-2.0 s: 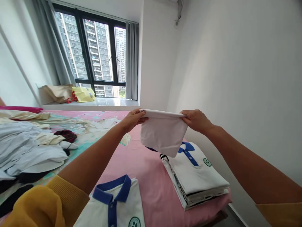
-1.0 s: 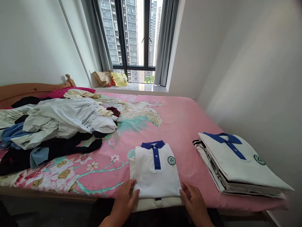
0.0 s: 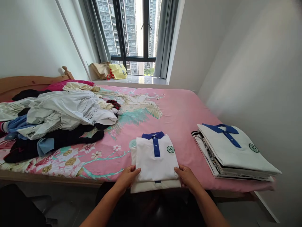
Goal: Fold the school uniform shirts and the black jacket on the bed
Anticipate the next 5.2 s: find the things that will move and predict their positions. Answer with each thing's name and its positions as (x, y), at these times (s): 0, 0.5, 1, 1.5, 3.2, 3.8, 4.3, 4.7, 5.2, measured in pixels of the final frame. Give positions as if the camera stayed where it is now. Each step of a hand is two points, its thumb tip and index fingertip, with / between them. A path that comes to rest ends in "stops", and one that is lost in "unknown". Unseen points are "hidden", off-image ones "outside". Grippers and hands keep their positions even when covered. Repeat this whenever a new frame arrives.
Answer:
white polo shirt with blue collar: (157, 160) (157, 165) (159, 166) (159, 165) (112, 148) (162, 134) stops
cream polo shirt with blue collar: (157, 186) (157, 186) (157, 186) (157, 186) (157, 186) (155, 164) (201, 158) (241, 135) (230, 139)
left hand: (142, 168)/(141, 171) (141, 176)/(138, 182) (142, 182)/(140, 187) (144, 181)/(143, 178) (103, 168)/(100, 171) (143, 163)/(141, 162) (186, 157)/(180, 154) (239, 134)/(230, 128) (240, 140)/(230, 135)
right hand: (174, 167)/(173, 169) (176, 173)/(175, 174) (180, 177)/(181, 183) (175, 174)/(174, 175) (180, 165)/(181, 163) (169, 159)/(167, 156) (240, 153)/(227, 140) (287, 133)/(274, 126) (272, 138)/(263, 134)

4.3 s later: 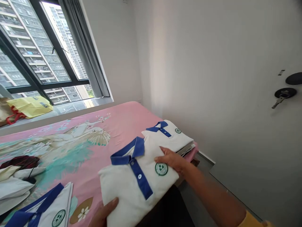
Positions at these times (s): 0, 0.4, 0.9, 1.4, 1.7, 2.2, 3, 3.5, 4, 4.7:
white polo shirt with blue collar: (40, 213) (40, 213) (40, 213) (40, 213) (40, 213) outside outside outside outside outside
cream polo shirt with blue collar: (138, 183) (167, 133) (168, 136) (172, 141) stops
left hand: (120, 197)/(124, 189) (159, 137)/(156, 133) (165, 139)/(161, 137) (151, 184)/(150, 180) outside outside outside outside outside outside
right hand: (156, 161)/(150, 150) (180, 122)/(176, 118) (181, 126)/(178, 124) (168, 143)/(167, 136) (127, 222)/(127, 224) outside outside (100, 215)/(97, 209) (123, 191)/(128, 177) (125, 199)/(129, 202)

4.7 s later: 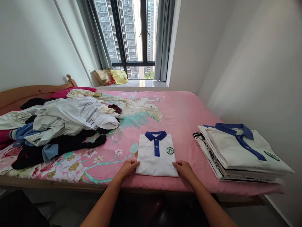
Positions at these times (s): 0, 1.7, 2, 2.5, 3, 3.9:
left hand: (141, 161)/(136, 167) (143, 136)/(141, 139) (145, 133)/(144, 134) (143, 134)/(143, 136) (139, 156)/(138, 157) (144, 132)/(144, 133)

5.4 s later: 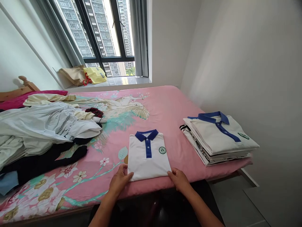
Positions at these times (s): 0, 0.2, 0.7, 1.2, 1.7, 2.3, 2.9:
white polo shirt with blue collar: (149, 158) (149, 158) (149, 158) (148, 159) (147, 156) (209, 127) (224, 124)
left hand: (131, 174)/(127, 169) (131, 169)/(131, 164) (132, 170)/(128, 159) (135, 158)/(134, 161) (137, 149)/(139, 149) (197, 121)/(188, 115) (217, 120)/(208, 116)
right hand: (169, 172)/(170, 176) (170, 167)/(169, 163) (171, 169)/(172, 161) (162, 158)/(164, 159) (160, 151)/(157, 148) (244, 110)/(228, 103) (248, 115)/(237, 110)

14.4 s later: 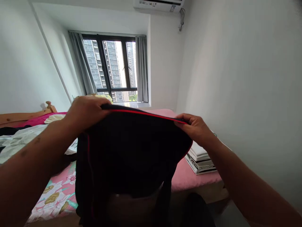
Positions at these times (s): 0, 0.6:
black jacket with red trim: (132, 161) (146, 176)
left hand: (112, 110)/(110, 108) (129, 143)/(128, 147)
right hand: (175, 122)/(173, 122) (169, 135)/(165, 139)

